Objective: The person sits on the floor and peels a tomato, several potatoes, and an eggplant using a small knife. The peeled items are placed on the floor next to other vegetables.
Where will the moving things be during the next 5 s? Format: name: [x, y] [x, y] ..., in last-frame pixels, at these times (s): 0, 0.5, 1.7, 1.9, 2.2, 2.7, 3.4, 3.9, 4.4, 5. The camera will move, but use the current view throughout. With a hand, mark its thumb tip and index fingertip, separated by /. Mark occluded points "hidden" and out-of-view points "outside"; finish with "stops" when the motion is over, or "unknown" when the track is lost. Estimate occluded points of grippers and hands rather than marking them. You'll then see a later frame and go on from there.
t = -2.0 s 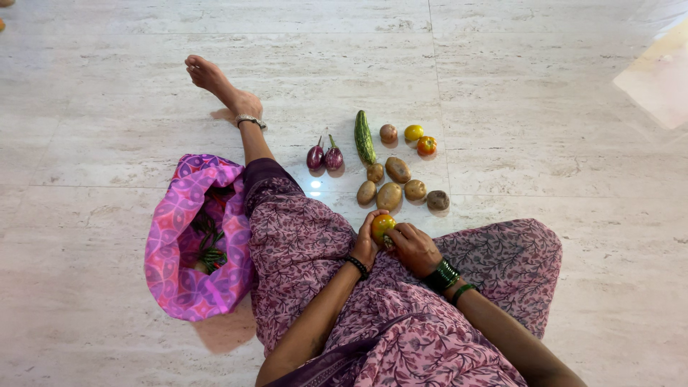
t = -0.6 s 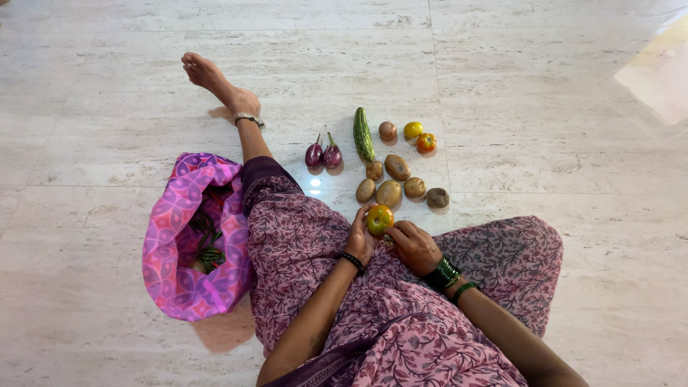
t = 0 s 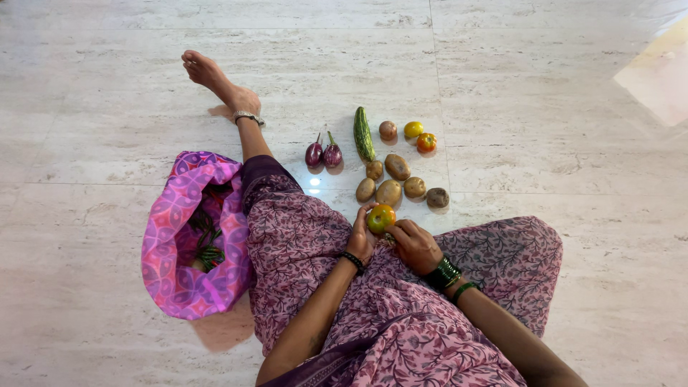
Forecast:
green-orange tomato: [381, 219] [387, 229] [383, 225] [381, 221] [388, 230] [384, 223] [388, 235] [381, 223] [388, 233] [385, 226]
left hand: [368, 212]/[375, 204] [377, 218]/[392, 213] [380, 221]/[384, 210] [367, 212]/[376, 206] [379, 218]/[392, 215] [371, 215]/[381, 207] [382, 222]/[395, 219] [368, 214]/[377, 209] [378, 218]/[390, 215] [376, 218]/[387, 209]
right hand: [394, 241]/[388, 226] [402, 230]/[398, 218] [398, 235]/[392, 223] [395, 241]/[388, 227] [403, 232]/[398, 219] [399, 237]/[392, 223] stops

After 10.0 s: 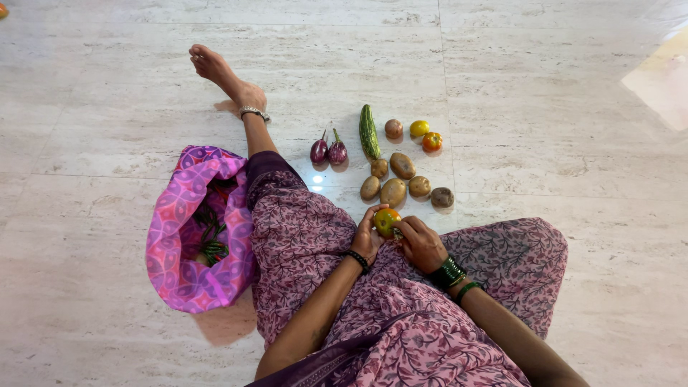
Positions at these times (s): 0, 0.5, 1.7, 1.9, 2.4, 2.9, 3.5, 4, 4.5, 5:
green-orange tomato: [387, 223] [388, 226] [394, 235] [393, 231] [388, 225] [386, 223] [393, 233] [383, 221] [391, 234] [387, 229]
left hand: [376, 213]/[386, 205] [378, 215]/[389, 210] [384, 217]/[401, 217] [383, 218]/[396, 215] [381, 217]/[392, 208] [375, 214]/[386, 207] [385, 218]/[400, 216] [373, 215]/[382, 204] [383, 220]/[398, 217] [379, 214]/[389, 210]

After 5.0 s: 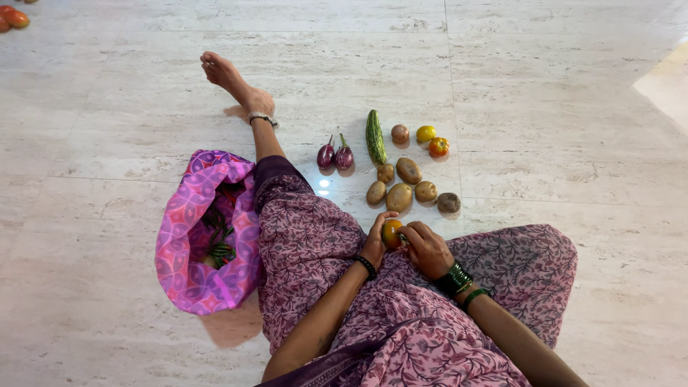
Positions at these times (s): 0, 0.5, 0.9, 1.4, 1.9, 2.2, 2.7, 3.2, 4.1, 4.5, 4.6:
left hand: [385, 218]/[395, 214] [392, 224]/[407, 223] [387, 221]/[396, 216] [389, 224]/[407, 222] [390, 221]/[404, 218] [389, 219]/[403, 217] [392, 224]/[408, 220] [380, 215]/[388, 204] [376, 216]/[389, 206] [382, 221]/[398, 214] [384, 220]/[400, 216]

